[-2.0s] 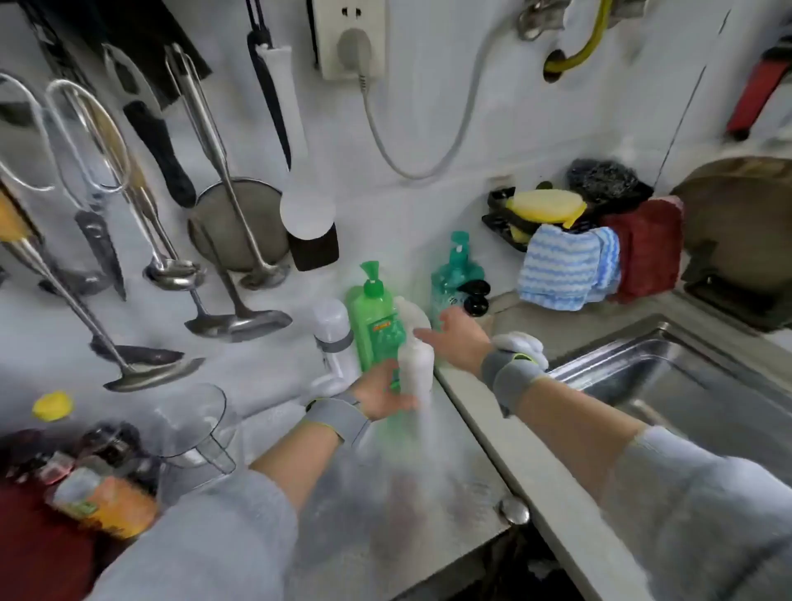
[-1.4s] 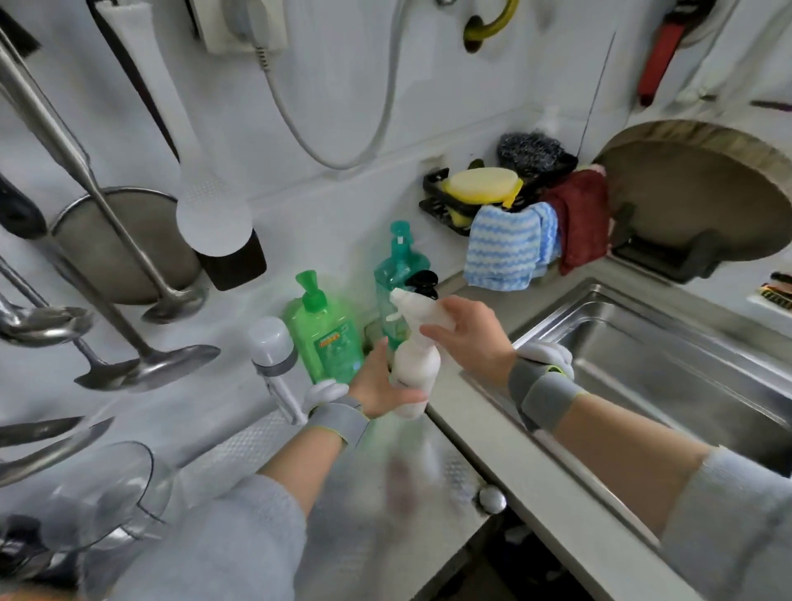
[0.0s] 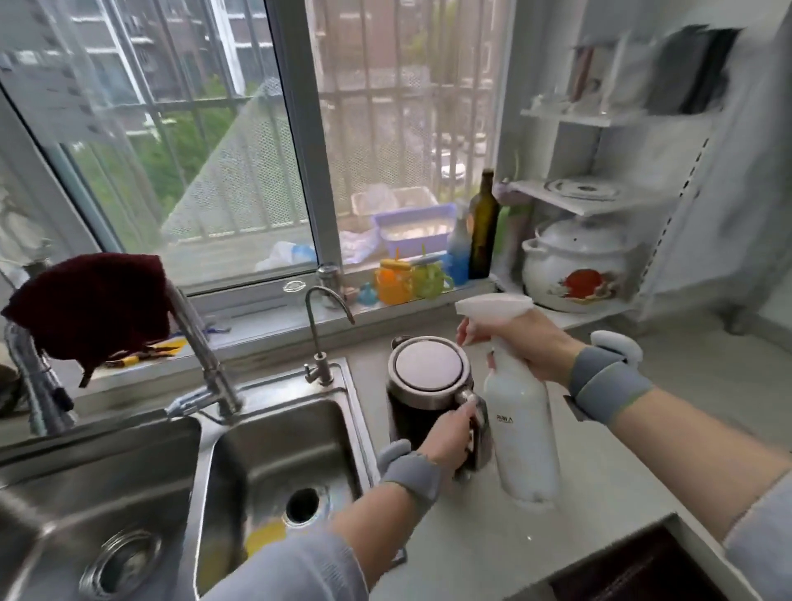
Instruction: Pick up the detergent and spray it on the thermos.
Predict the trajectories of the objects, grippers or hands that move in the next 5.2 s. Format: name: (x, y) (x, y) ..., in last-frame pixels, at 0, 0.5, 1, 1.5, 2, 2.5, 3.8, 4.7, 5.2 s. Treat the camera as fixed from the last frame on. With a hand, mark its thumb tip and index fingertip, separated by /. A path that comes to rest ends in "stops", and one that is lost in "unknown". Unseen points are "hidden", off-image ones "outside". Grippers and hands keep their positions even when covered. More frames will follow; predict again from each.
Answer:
white spray bottle: (519, 409) (488, 414) (453, 418) (397, 432) (404, 450) (384, 468) (381, 483) (414, 425) (498, 405)
black and steel thermos: (431, 406) (409, 414) (350, 437) (285, 453) (227, 482) (213, 532) (225, 515) (281, 423) (404, 379)
left hand: (477, 399)/(484, 421) (383, 388)/(392, 418) (308, 396)/(314, 422) (224, 416)/(221, 449) (258, 391)/(219, 413) (277, 454)/(238, 451) (274, 462)/(262, 448) (286, 331)/(252, 375) (380, 350)/(370, 378)
right hand: (467, 335)/(463, 337) (440, 351)/(432, 350) (403, 360)/(400, 361) (345, 375)/(341, 374) (352, 391)/(351, 388) (339, 412)/(337, 412) (331, 425)/(330, 423) (377, 360)/(374, 358) (461, 345)/(457, 346)

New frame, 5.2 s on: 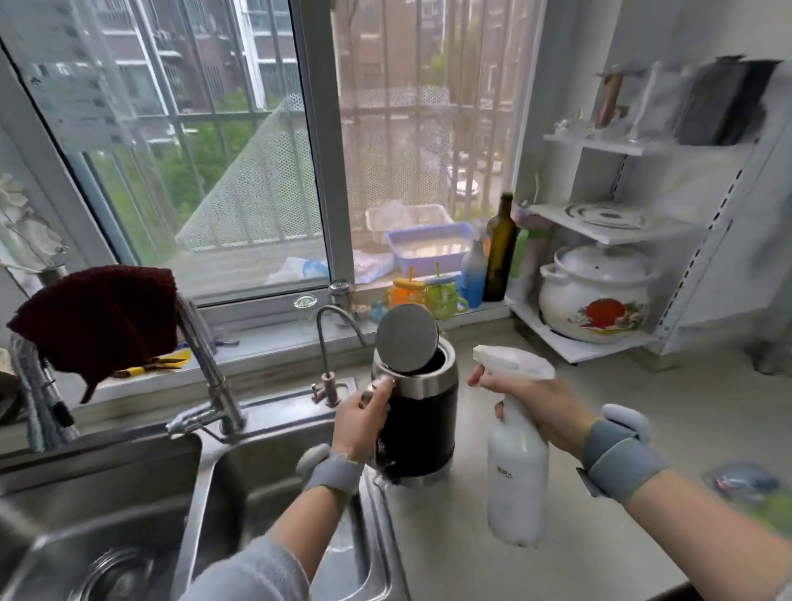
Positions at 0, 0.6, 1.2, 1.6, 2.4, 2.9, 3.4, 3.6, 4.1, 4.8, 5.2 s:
white spray bottle: (517, 451) (536, 438) (532, 446) (515, 458) (520, 451) (534, 466) (516, 446) (519, 444) (532, 509) (543, 549) (529, 533)
black and steel thermos: (415, 411) (450, 423) (441, 413) (437, 416) (437, 417) (436, 418) (432, 421) stops
left hand: (390, 379)/(379, 410) (447, 376)/(449, 339) (432, 412)/(387, 393) (411, 438)/(400, 434) (410, 439)/(401, 433) (409, 438)/(400, 430) (375, 426)/(378, 411) (372, 426)/(375, 411) (370, 428)/(369, 413) (369, 428)/(364, 409) (373, 431)/(365, 418)
right hand: (479, 382)/(474, 382) (492, 380)/(489, 382) (479, 382)/(475, 380) (460, 388)/(464, 395) (461, 375)/(464, 388) (465, 396)/(468, 408) (468, 374)/(466, 381) (469, 369)/(472, 380) (486, 431)/(486, 437) (500, 457)/(498, 465) (480, 455)/(480, 462)

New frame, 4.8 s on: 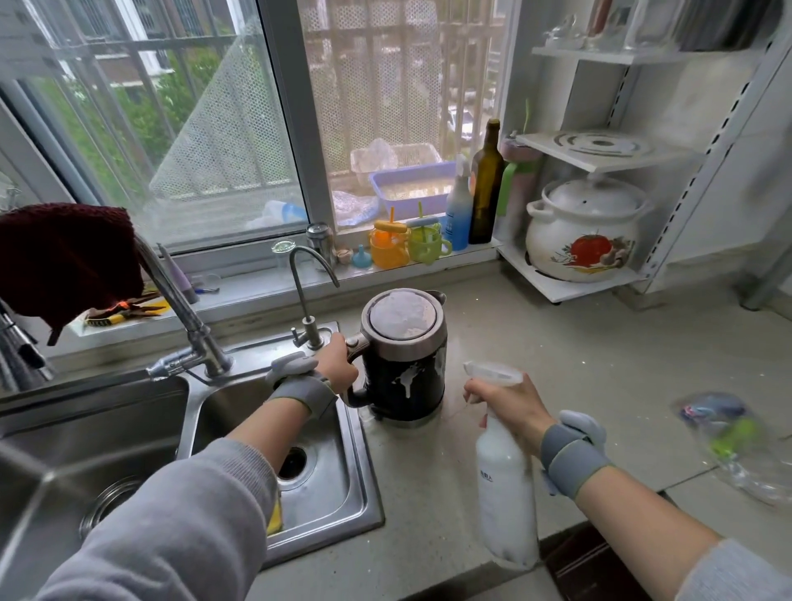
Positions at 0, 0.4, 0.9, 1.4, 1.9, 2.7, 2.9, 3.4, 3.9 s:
white spray bottle: (504, 468) (490, 454) (489, 415) (511, 454) (505, 443) (477, 470) (502, 467) (516, 443) (533, 380)
black and steel thermos: (405, 359) (404, 360) (406, 356) (415, 354) (428, 348) (417, 350) (418, 353) (423, 354) (428, 353)
left hand: (345, 366)/(340, 349) (348, 368)/(340, 356) (451, 385)/(438, 387) (383, 351)/(377, 269) (416, 336)/(404, 286) (415, 340)/(381, 325) (414, 340)/(382, 325) (415, 342)/(390, 310) (411, 340)/(386, 303)
right hand: (468, 388)/(465, 395) (447, 385)/(446, 392) (445, 347)/(448, 351) (460, 384)/(455, 381) (455, 383)/(450, 371) (443, 391)/(448, 404) (460, 393)/(464, 400) (487, 374)/(488, 378) (514, 334)/(530, 335)

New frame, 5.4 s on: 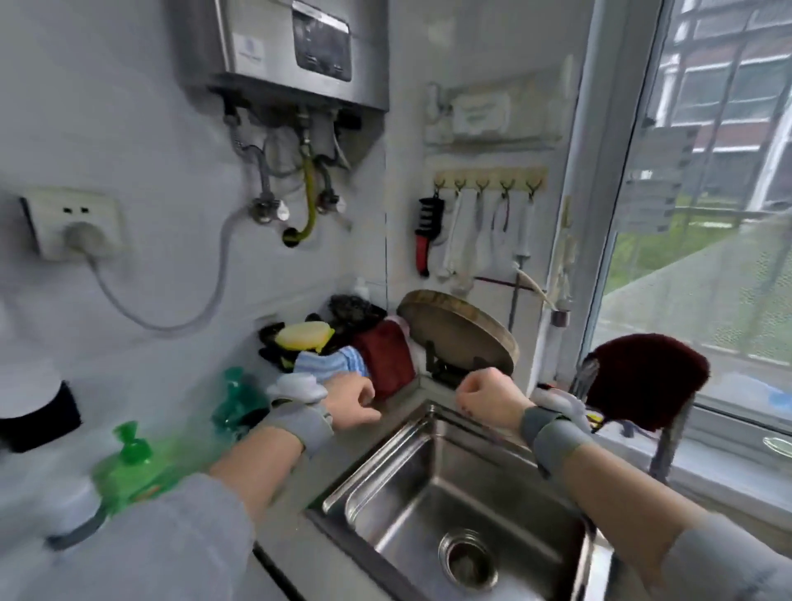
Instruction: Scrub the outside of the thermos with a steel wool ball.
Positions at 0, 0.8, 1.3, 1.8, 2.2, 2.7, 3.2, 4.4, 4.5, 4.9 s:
steel wool ball: (351, 310) (338, 298) (349, 291) (355, 292) (369, 267) (387, 258) (416, 246) outside hidden hidden
left hand: (378, 411)/(369, 405) (349, 330)/(341, 332) (345, 305)/(337, 297) (355, 308)/(350, 299) (346, 325)/(337, 326) (352, 297)/(342, 303) (347, 303)/(342, 309) outside outside outside
right hand: (460, 396)/(456, 408) (334, 312)/(341, 298) (354, 284)/(357, 284) (344, 282)/(353, 287) (364, 269)/(369, 263) (385, 252)/(387, 247) (412, 242)/(410, 241) outside outside outside

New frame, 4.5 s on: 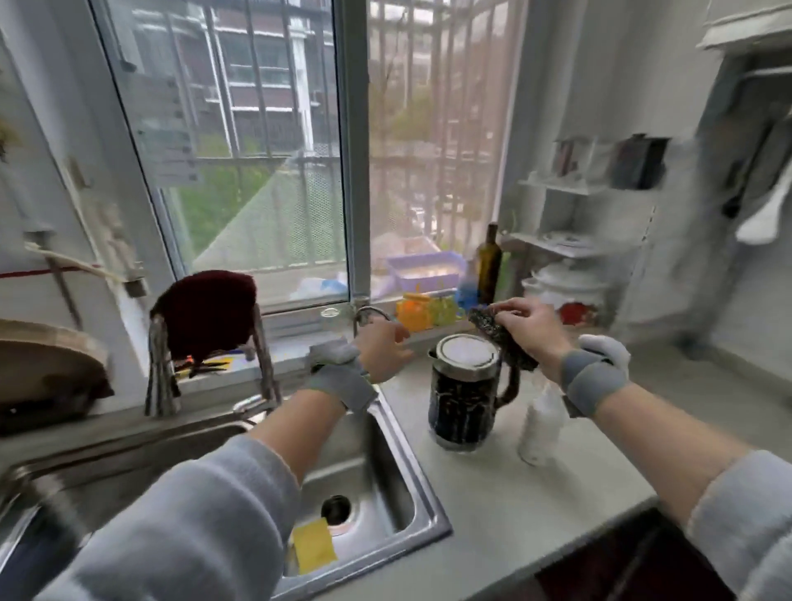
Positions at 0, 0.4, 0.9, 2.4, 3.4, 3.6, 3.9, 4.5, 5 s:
black and steel thermos: (464, 394) (486, 383) (475, 386) stops
steel wool ball: (497, 332) (518, 340) (468, 350) (455, 348) (454, 338) (477, 359) (476, 354) (476, 344) (449, 340)
left hand: (411, 345)/(407, 332) (498, 368)/(461, 346) (497, 368)/(452, 349) (483, 376)/(451, 344) (481, 376)/(450, 343) (480, 376)/(447, 343) (482, 377)/(449, 347) (485, 375)/(444, 354) (490, 373)/(436, 344)
right hand: (497, 319)/(486, 311) (516, 328)/(509, 324) (470, 357)/(461, 345) (465, 349)/(453, 349) (465, 341)/(454, 343) (494, 358)/(483, 362) (471, 365)/(460, 368) (486, 339)/(474, 340) (463, 343)/(447, 341)

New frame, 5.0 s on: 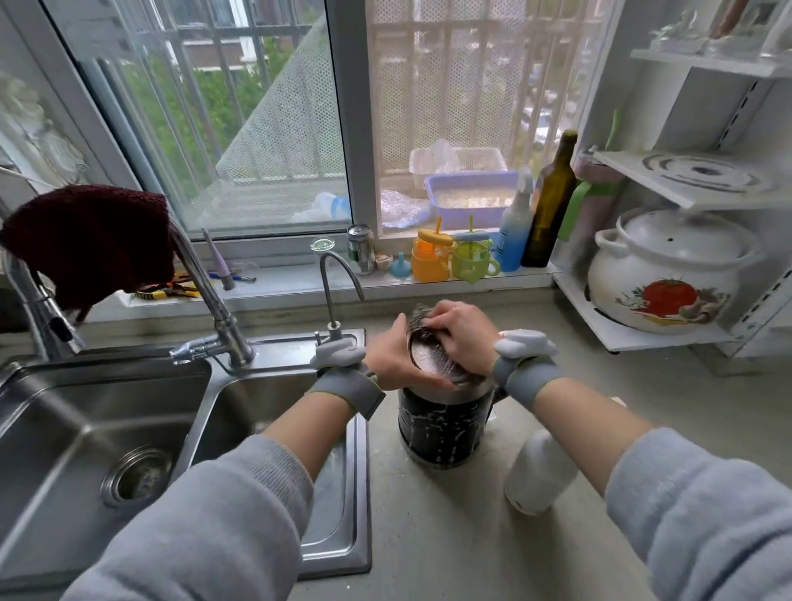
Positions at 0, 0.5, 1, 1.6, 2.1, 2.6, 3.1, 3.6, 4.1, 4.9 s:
black and steel thermos: (445, 399) (446, 395) (447, 402) (424, 410) (421, 413) (418, 417) (418, 418) (420, 414) (410, 431) (339, 427)
steel wool ball: (421, 321) (444, 320) (460, 332) (441, 373) (457, 355) (457, 351) (440, 384) (458, 385) (382, 384) (383, 334)
left hand: (455, 391)/(404, 322) (458, 388)/(425, 331) (456, 394)/(416, 334) (437, 406)/(412, 319) (451, 402)/(403, 342) (419, 375)/(388, 368) (407, 423)/(429, 330) (392, 364)/(414, 337) (374, 406)/(359, 406) (324, 351)/(293, 386)
right hand: (438, 330)/(419, 321) (461, 319)/(440, 314) (479, 332)/(459, 325) (464, 388)/(444, 378) (475, 366)/(461, 356) (474, 359)/(459, 349) (461, 392)/(441, 381) (477, 390)/(457, 381) (400, 390)/(385, 381) (402, 344)/(387, 330)

